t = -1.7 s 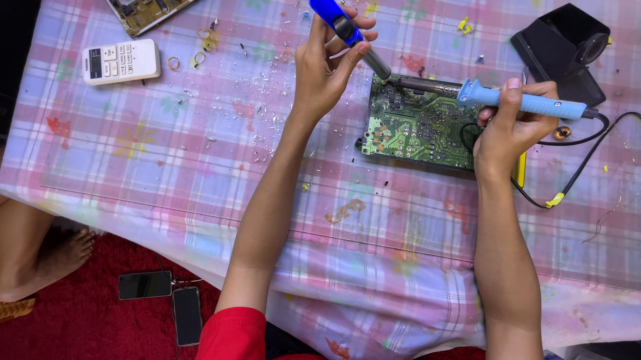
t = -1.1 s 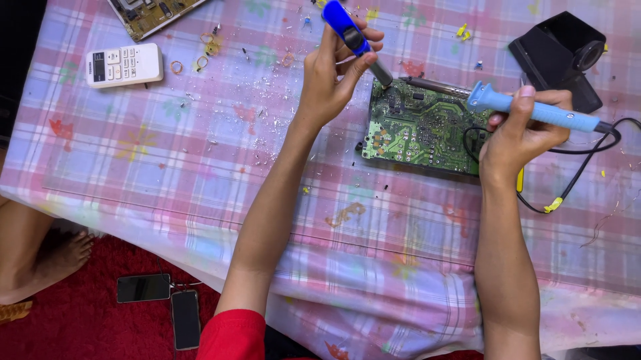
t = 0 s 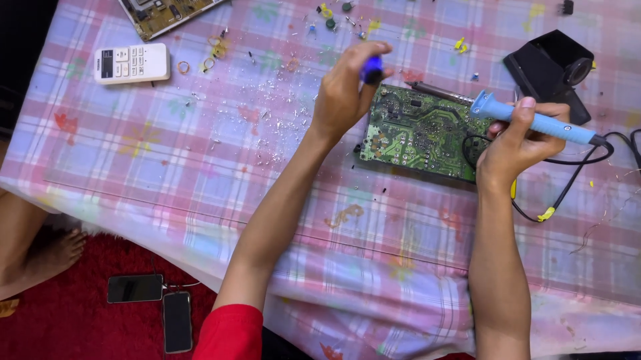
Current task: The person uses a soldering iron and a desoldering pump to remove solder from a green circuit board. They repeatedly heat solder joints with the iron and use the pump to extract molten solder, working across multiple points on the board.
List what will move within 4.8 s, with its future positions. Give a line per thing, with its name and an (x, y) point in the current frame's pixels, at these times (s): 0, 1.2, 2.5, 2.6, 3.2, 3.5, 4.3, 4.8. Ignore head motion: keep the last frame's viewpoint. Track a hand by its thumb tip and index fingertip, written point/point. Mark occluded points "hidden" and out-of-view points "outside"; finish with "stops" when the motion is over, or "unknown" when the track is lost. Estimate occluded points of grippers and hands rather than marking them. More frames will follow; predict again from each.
blue desoldering pump: (372, 70) (367, 60) (342, 48) (343, 49) (346, 48) (337, 47) (359, 60) (350, 55)
light blue soldering iron: (501, 111) (476, 115) (477, 115) (476, 115) (476, 110) (486, 111) (479, 112) (479, 111)
left hand: (391, 73)/(381, 49) (379, 63)/(372, 46) (355, 53)/(350, 34) (355, 52)/(351, 34) (355, 52)/(352, 34) (356, 47)/(342, 26) (375, 57)/(373, 37) (365, 50)/(360, 28)
right hand: (532, 99)/(528, 119) (499, 102)/(498, 118) (499, 103)/(498, 118) (499, 104)/(497, 119) (498, 95)/(499, 115) (513, 99)/(514, 118) (505, 98)/(506, 116) (504, 97)/(505, 116)

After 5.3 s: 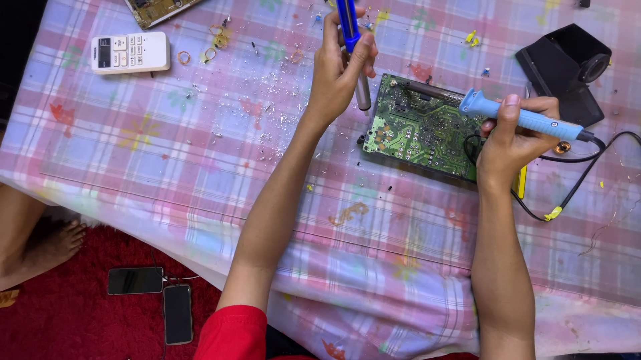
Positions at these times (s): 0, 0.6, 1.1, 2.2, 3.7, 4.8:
blue desoldering pump: (353, 43) (322, 29) (322, 30) (322, 48) (327, 51) (352, 61)
light blue soldering iron: (490, 108) (480, 72) (472, 54) (491, 108) (490, 109) (481, 116)
left hand: (369, 36)/(363, 14) (337, 20)/(325, 2) (339, 22)/(326, 5) (338, 46)/(342, 54) (326, 34)/(333, 32) (355, 39)/(363, 43)
right hand: (515, 95)/(515, 112) (493, 43)/(503, 70) (477, 17)/(489, 51) (516, 95)/(514, 115) (516, 97)/(516, 116) (501, 104)/(500, 118)

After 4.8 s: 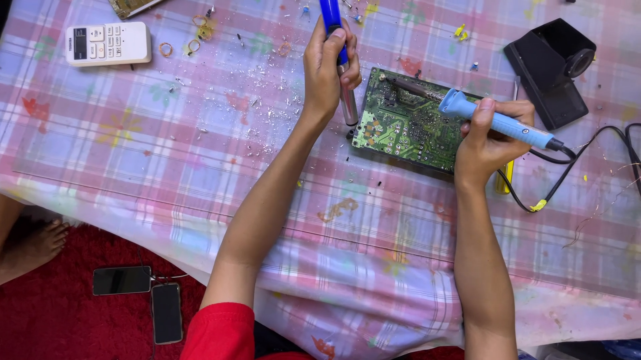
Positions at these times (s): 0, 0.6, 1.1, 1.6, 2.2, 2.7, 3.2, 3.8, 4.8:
blue desoldering pump: (340, 54) (330, 50) (319, 47) (343, 46) (344, 34) (344, 37) (343, 38) (328, 26) (386, 63)
light blue soldering iron: (470, 111) (475, 107) (487, 107) (554, 105) (567, 116) (620, 137) (602, 134) (568, 133) (552, 97)
left hand: (343, 32)/(351, 36) (328, 26)/(339, 34) (314, 30)/(325, 29) (357, 39)/(355, 35) (364, 26)/(351, 11) (363, 31)/(351, 16) (365, 32)/(351, 17) (348, 18)/(334, 10) (407, 72)/(394, 46)
right hand: (490, 99)/(489, 113) (501, 96)/(502, 112) (506, 98)/(506, 112) (596, 101)/(579, 118) (609, 108)/(595, 124) outside outside (603, 123)/(584, 141) (573, 88)/(570, 98)

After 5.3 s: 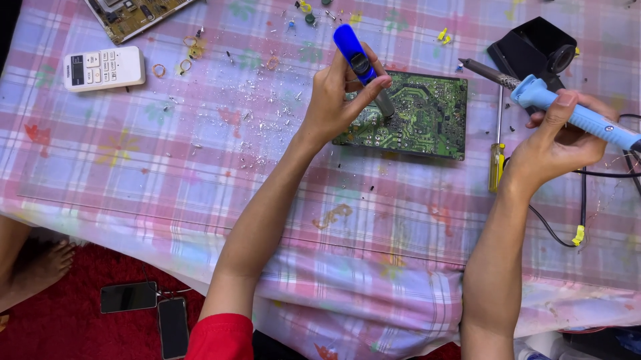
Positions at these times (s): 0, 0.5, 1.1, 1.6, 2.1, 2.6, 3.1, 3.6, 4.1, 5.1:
light blue soldering iron: (550, 100) (521, 109) (500, 108) (499, 108) (497, 107) (497, 107) (497, 107) (497, 107) (500, 105) (492, 65)
right hand: (574, 96)/(570, 101) (554, 94)/(544, 106) (529, 93)/(522, 106) (528, 92)/(521, 106) (523, 93)/(518, 105) (524, 93)/(520, 105) (524, 92)/(518, 105) (524, 93)/(519, 105) (521, 90)/(519, 101) (490, 47)/(523, 60)

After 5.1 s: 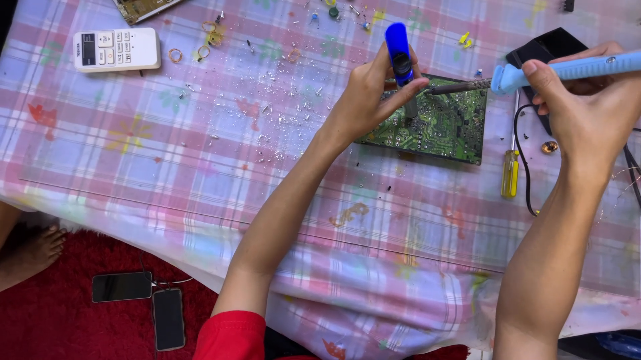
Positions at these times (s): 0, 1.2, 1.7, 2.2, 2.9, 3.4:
light blue soldering iron: (527, 74) (535, 77) (532, 95) (546, 91) (535, 96) (536, 95)
right hand: (527, 56)/(560, 72) (542, 59)/(587, 48) (542, 97)/(566, 86) (572, 79)/(569, 84) (566, 82)/(560, 90) (569, 80)/(565, 89)

